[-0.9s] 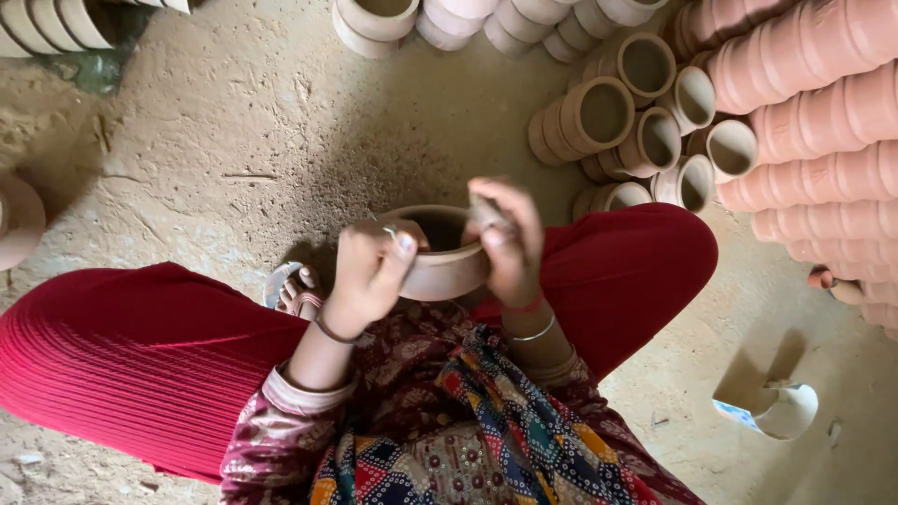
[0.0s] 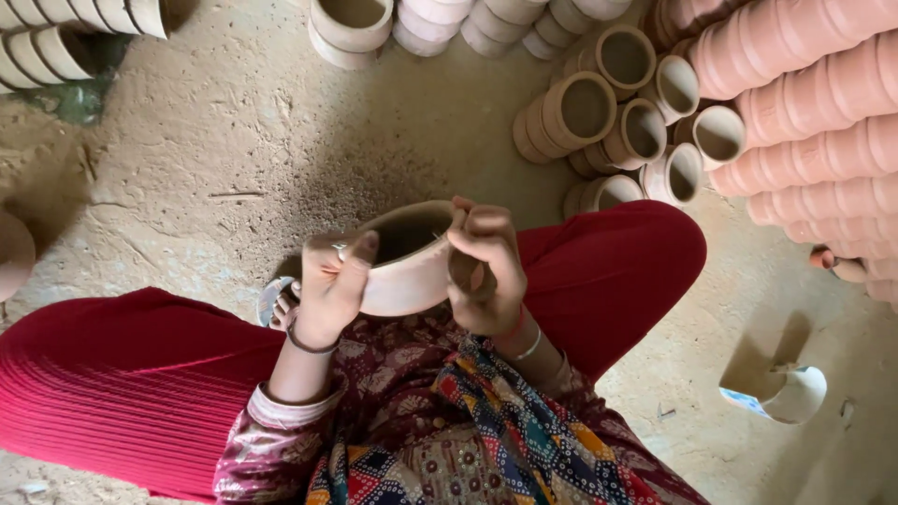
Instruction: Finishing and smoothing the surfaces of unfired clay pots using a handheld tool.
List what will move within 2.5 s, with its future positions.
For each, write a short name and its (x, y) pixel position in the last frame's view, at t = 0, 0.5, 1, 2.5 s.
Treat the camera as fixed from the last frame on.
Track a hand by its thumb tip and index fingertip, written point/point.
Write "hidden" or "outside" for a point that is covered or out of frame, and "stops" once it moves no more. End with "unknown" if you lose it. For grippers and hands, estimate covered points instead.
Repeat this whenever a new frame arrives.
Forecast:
unfired clay pot: (408, 261) (409, 262) (408, 262) (433, 279)
small ring-shaped scraping tool: (470, 271) (457, 268) (450, 283) (513, 192)
left hand: (362, 235)/(351, 280) (369, 235)/(357, 279) (373, 231)/(363, 278) (365, 227)/(374, 274)
right hand: (447, 281)/(448, 239) (427, 272)/(440, 229) (426, 283)/(428, 253) (536, 198)/(495, 184)

